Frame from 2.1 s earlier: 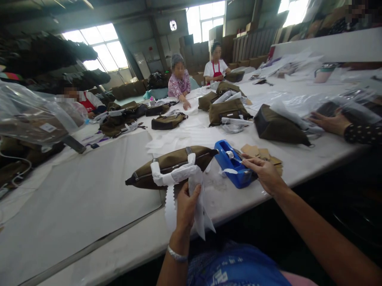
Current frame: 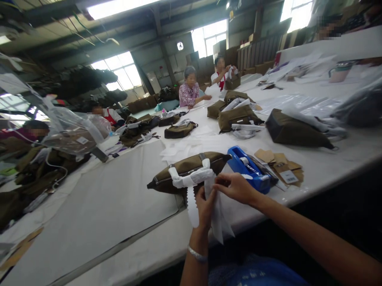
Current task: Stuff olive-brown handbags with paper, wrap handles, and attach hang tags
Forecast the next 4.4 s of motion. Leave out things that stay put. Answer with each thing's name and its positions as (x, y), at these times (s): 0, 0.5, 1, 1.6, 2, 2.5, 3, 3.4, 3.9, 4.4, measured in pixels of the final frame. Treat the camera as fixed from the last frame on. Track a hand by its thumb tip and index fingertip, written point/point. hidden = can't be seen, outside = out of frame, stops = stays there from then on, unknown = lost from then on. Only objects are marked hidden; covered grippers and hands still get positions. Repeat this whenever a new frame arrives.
left hand: (217, 188)/(214, 185) (218, 190)/(216, 186) (217, 189)/(216, 185) (222, 186)/(220, 187) (221, 187)/(218, 188) (223, 212)/(216, 204) (221, 209)/(215, 202) (221, 208)/(215, 202) (221, 208)/(215, 202) (224, 211)/(218, 202)
right hand: (213, 186)/(215, 187) (213, 178)/(220, 182) (216, 176)/(213, 182) (223, 211)/(222, 208) (222, 212)/(222, 214) (232, 194)/(229, 195) (257, 165)/(256, 169) (268, 181)/(267, 183) (258, 202)/(257, 204) (217, 204)/(221, 208)

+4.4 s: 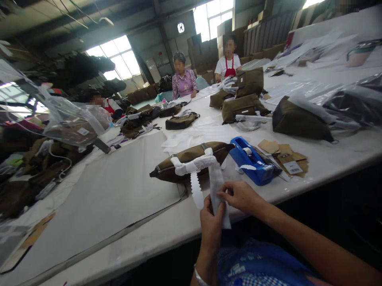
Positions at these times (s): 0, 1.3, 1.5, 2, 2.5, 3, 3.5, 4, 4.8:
olive-brown handbag: (191, 163) (188, 161) (185, 161) (188, 158) (195, 174) (203, 172) stops
white foam strap wrap: (218, 191) (218, 191) (218, 186) (217, 171) (231, 174) stops
brown hang tag with barcode: (291, 166) (291, 166) (291, 166) (291, 166) (291, 166) (291, 166) (291, 165) (290, 164) (303, 139)
left hand: (225, 200)/(219, 191) (226, 198)/(209, 186) (219, 195)/(204, 184) (169, 174)/(150, 173) (177, 185)/(173, 187) (178, 196)/(162, 191) (241, 191)/(242, 188) (251, 191)/(257, 188) (257, 184)/(261, 181)
right hand: (218, 194)/(222, 197) (215, 191)/(211, 189) (214, 186)/(211, 185) (240, 171)/(237, 161) (228, 171)/(226, 157) (281, 147)/(279, 148) (285, 152)/(286, 152) (286, 156)/(288, 149) (309, 138)/(300, 138)

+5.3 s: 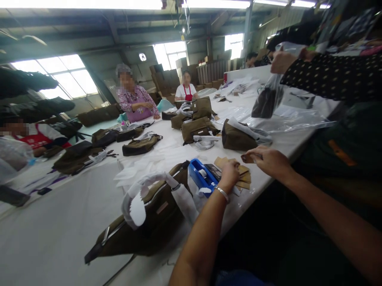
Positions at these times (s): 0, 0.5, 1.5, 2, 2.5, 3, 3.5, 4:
olive-brown handbag: (149, 218) (149, 218) (149, 218) (145, 234) (146, 226) (147, 223) (142, 223) (139, 223)
brown hang tag with barcode: (248, 158) (255, 154) (206, 268) (181, 254) (162, 243) hidden hidden hidden
left hand: (241, 164)/(241, 164) (245, 154)/(246, 157) (119, 234)/(127, 223) (126, 228)/(138, 222) (87, 259)/(92, 252) (116, 247)/(120, 249) (134, 236)/(139, 228) (139, 236)/(141, 230)
right hand: (251, 154)/(245, 155) (259, 151)/(252, 149) (182, 212)/(184, 212) (138, 224)/(135, 222) (156, 232)/(156, 219) (150, 229)/(149, 224) (149, 220)/(146, 221) (146, 224)/(148, 220)

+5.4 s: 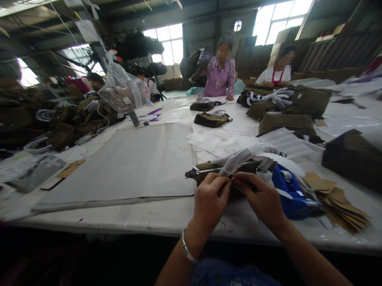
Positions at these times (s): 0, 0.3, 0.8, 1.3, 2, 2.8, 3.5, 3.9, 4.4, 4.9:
olive-brown handbag: (232, 176) (232, 177) (232, 177) (231, 175) (231, 179) (227, 199) (226, 186) (227, 190) (228, 193) (226, 190)
white foam strap wrap: (278, 190) (278, 190) (278, 190) (278, 190) (278, 190) (258, 198) (217, 165) stops
left hand: (228, 183)/(232, 182) (228, 183)/(231, 185) (229, 181)/(231, 184) (227, 182)/(231, 184) (199, 184)/(190, 174) (211, 187)/(215, 176) (232, 190)/(228, 176) (230, 187)/(227, 177) (218, 190)/(218, 178) (197, 191)/(194, 179)
right hand: (237, 180)/(234, 176) (236, 181)/(231, 177) (237, 180)/(233, 174) (234, 182)/(229, 181) (271, 180)/(273, 166) (243, 182)/(234, 172) (229, 192)/(226, 176) (230, 188)/(226, 180) (230, 183)/(230, 169) (254, 184)/(254, 173)

